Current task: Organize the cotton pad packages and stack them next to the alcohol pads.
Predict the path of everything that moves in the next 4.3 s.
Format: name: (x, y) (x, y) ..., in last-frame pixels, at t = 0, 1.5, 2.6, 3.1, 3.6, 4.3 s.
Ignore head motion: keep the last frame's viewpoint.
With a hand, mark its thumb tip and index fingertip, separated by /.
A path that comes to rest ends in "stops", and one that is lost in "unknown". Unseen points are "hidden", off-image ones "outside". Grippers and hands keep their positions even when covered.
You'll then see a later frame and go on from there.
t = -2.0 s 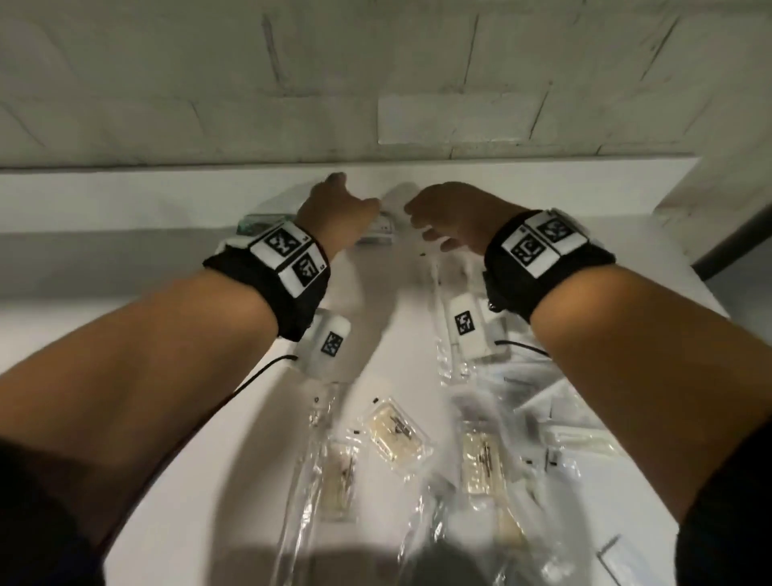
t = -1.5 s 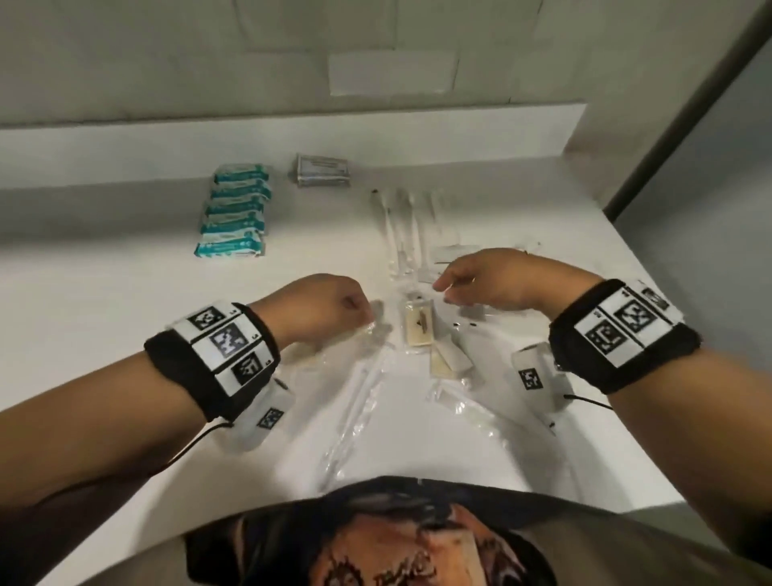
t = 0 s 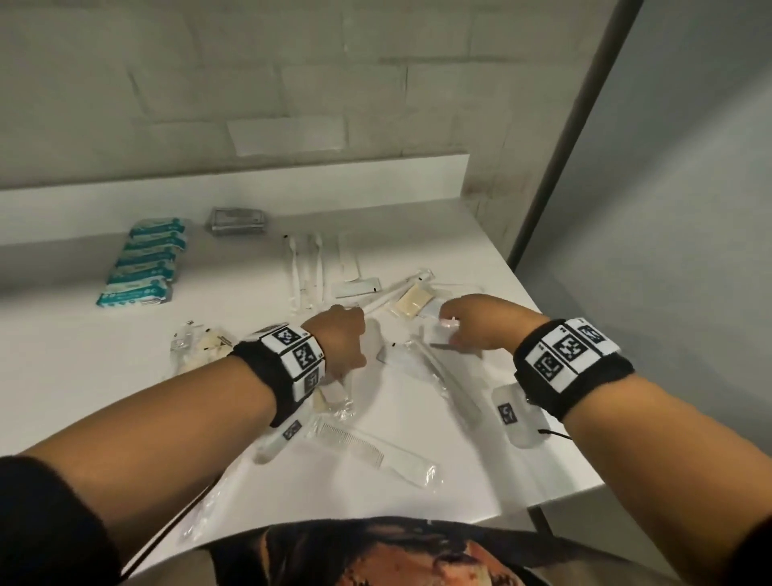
stack of white cotton pad packets: (439, 330) (350, 296) (409, 283) (369, 286) (346, 309) (371, 274)
left hand: (368, 354)/(360, 326) (406, 358)/(407, 348) (353, 319)/(346, 315) (373, 281)/(384, 273) (350, 302)/(360, 292) (382, 278)/(381, 268)
right hand: (452, 339)/(441, 322) (361, 295)/(367, 272) (412, 303)/(424, 292) (369, 295)/(400, 289) (383, 316)/(391, 290) (418, 298)/(411, 293)

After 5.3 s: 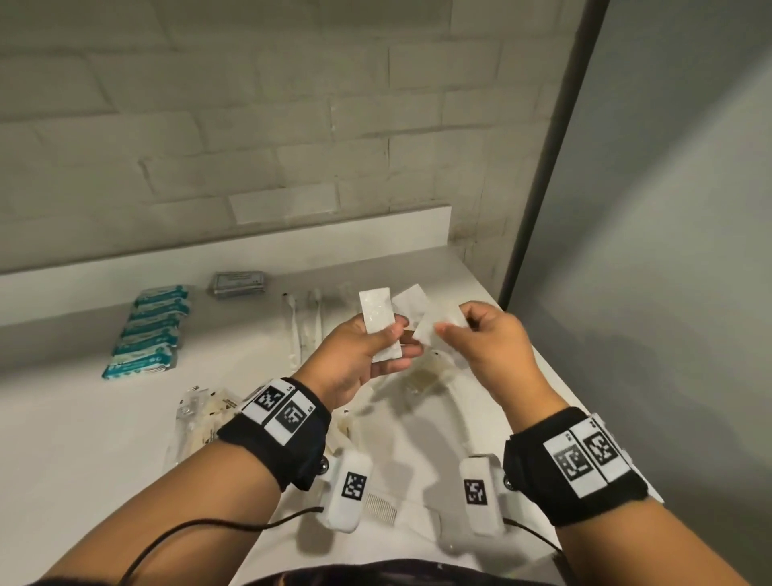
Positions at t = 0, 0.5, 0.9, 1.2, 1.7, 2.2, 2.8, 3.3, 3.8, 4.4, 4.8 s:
stack of white cotton pad packets: (401, 319) (399, 330) (407, 335) (422, 321) (422, 339) (432, 333) (395, 330) (402, 353) (414, 362) (372, 309) (285, 324)
left hand: (400, 322)/(407, 316) (404, 333)/(402, 316) (395, 325)/(417, 323) (402, 320)/(409, 313) (416, 342)/(424, 337) (411, 341)/(409, 330) (409, 300)/(424, 314) (426, 337)/(433, 341) (433, 336)/(447, 339) (370, 271)/(382, 283) (285, 285)/(307, 303)
right hand: (441, 326)/(445, 334) (446, 309)/(449, 309) (418, 356)/(431, 355) (445, 325)/(438, 316) (425, 339)/(419, 327) (435, 329)/(431, 322) (386, 338)/(415, 275) (391, 396)/(397, 267) (402, 399)/(393, 281) (397, 309)/(394, 320) (293, 329)/(294, 333)

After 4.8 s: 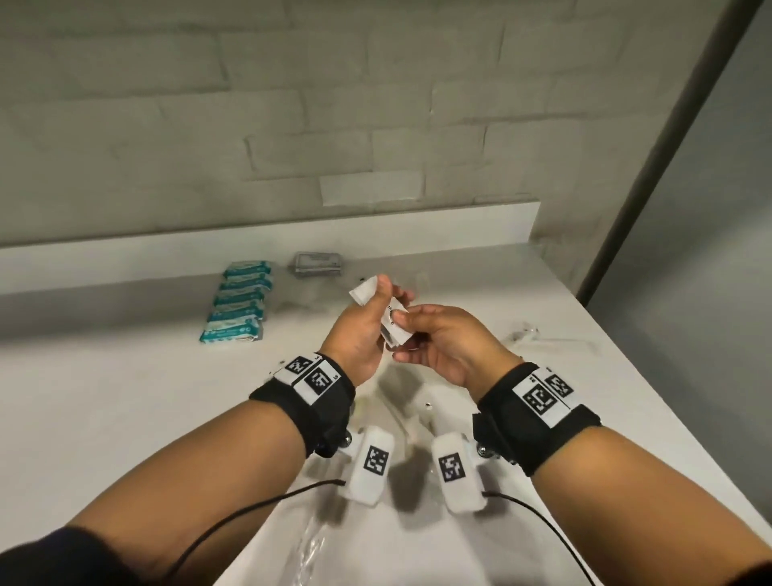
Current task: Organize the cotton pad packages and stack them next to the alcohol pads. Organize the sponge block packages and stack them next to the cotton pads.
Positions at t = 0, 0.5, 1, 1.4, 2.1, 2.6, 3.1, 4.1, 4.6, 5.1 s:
stack of white cotton pad packets: (384, 312) (341, 334) (328, 323) (319, 289) stops
bunch of wrapped yellow sponge blocks: (305, 392) (305, 392) (305, 392) (305, 392) (305, 392) (305, 392) (300, 411) (310, 406) (321, 387) (397, 360)
left hand: (389, 272)/(407, 293) (324, 343)/(319, 334) (329, 335)/(312, 324) (314, 305)/(308, 298) (310, 299)/(306, 290) (305, 376)/(313, 365) (283, 448)/(296, 417) (299, 444)/(299, 414) (314, 412)/(320, 370) (408, 373)/(403, 353)
right hand: (393, 317)/(392, 322) (336, 329)/(343, 335) (342, 334)/(344, 320) (331, 297)/(335, 292) (331, 297)/(336, 287) (343, 374)/(326, 368) (368, 403)/(374, 396) (439, 451)/(403, 422) (438, 457)/(435, 423) (510, 398)/(504, 367)

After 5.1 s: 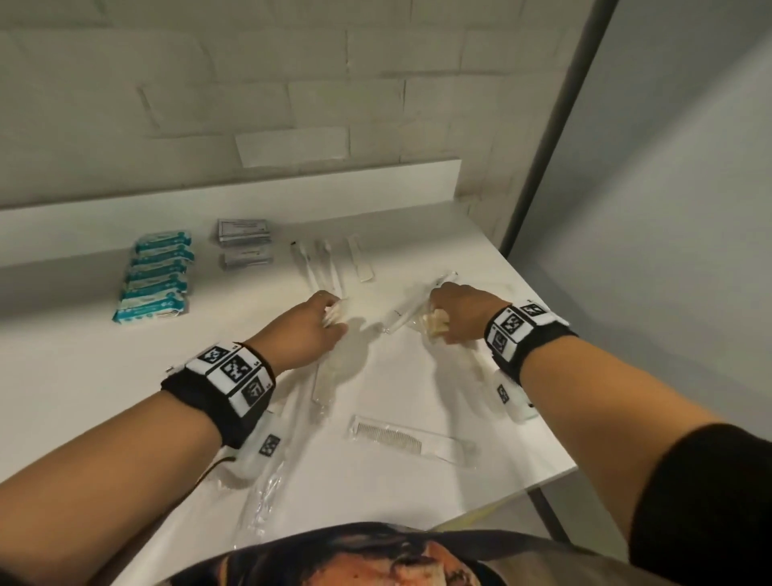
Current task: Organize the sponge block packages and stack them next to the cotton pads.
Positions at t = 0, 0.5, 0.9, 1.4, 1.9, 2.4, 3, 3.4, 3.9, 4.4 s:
bunch of wrapped yellow sponge blocks: (333, 314) (411, 278) (354, 275) (352, 292) (385, 297) (354, 293) (363, 285) (353, 283) (384, 284) (357, 306)
left hand: (344, 324)/(339, 308) (349, 276)/(358, 286) (377, 272)/(377, 263) (355, 253)/(372, 272) (396, 299)/(387, 281) (368, 282)/(377, 275) (383, 286)/(384, 286) (380, 271)/(384, 274) (401, 291)/(394, 272) (366, 287)/(379, 281)
right hand: (441, 339)/(435, 313) (414, 295)/(419, 272) (376, 259)/(387, 279) (402, 273)/(403, 269) (407, 281)/(408, 275) (442, 280)/(444, 280) (397, 288)/(402, 289) (423, 262)/(431, 259) (406, 278)/(406, 260) (431, 311)/(433, 316)

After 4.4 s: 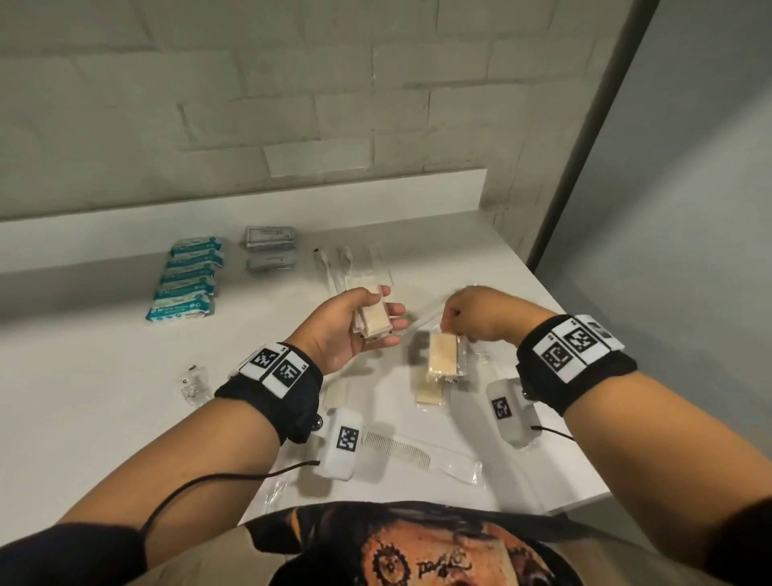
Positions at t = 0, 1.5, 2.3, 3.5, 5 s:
bunch of wrapped yellow sponge blocks: (373, 314) (372, 311) (379, 315) (397, 323) (433, 381)
left hand: (380, 296)/(394, 290) (379, 312)/(392, 296) (403, 300)/(414, 301) (388, 317)/(394, 303) (422, 370)/(419, 381)
right hand: (446, 322)/(449, 327) (441, 317)/(446, 322) (425, 296)/(415, 288) (414, 287)/(414, 296) (431, 358)/(444, 376)

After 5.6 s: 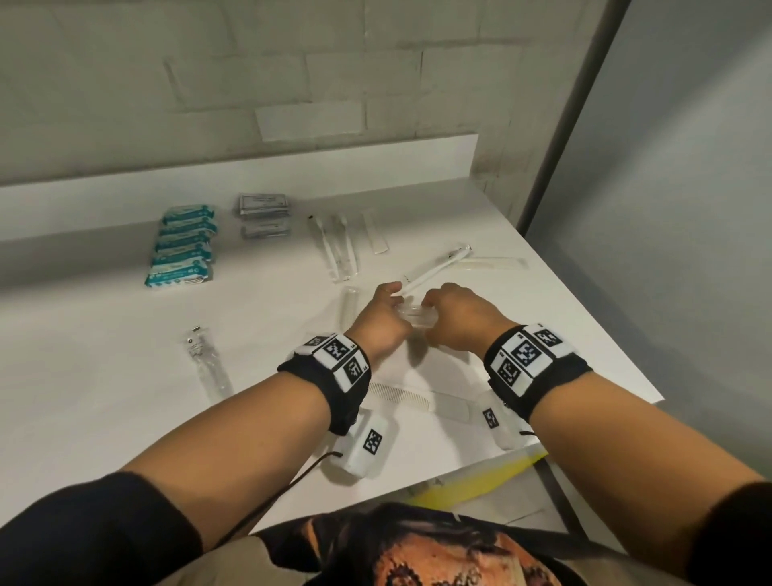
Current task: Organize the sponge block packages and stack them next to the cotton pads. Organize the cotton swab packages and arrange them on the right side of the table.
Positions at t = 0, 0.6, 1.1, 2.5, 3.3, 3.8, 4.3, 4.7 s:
bunch of wrapped yellow sponge blocks: (417, 317) (424, 318) (413, 310) (270, 256) stops
long clear swab package: (210, 366) (210, 366) (210, 366) (210, 366) (199, 402) (204, 364) (305, 341) (336, 318)
pair of long clear swab packages: (334, 246) (334, 246) (334, 246) (334, 246) (367, 289) (342, 272) (392, 271) (463, 237)
left hand: (413, 335)/(402, 288) (428, 332)/(419, 292) (410, 320)/(407, 295) (264, 252)/(263, 268) (195, 376)/(208, 362) (180, 393)/(169, 390) (307, 385)/(278, 363) (323, 365)/(294, 351)
right hand: (421, 334)/(426, 306) (434, 331)/(430, 315) (421, 316)/(418, 304) (280, 255)/(282, 261) (381, 307)/(384, 307) (339, 286)/(339, 271) (392, 279)/(397, 282) (486, 270)/(485, 251)

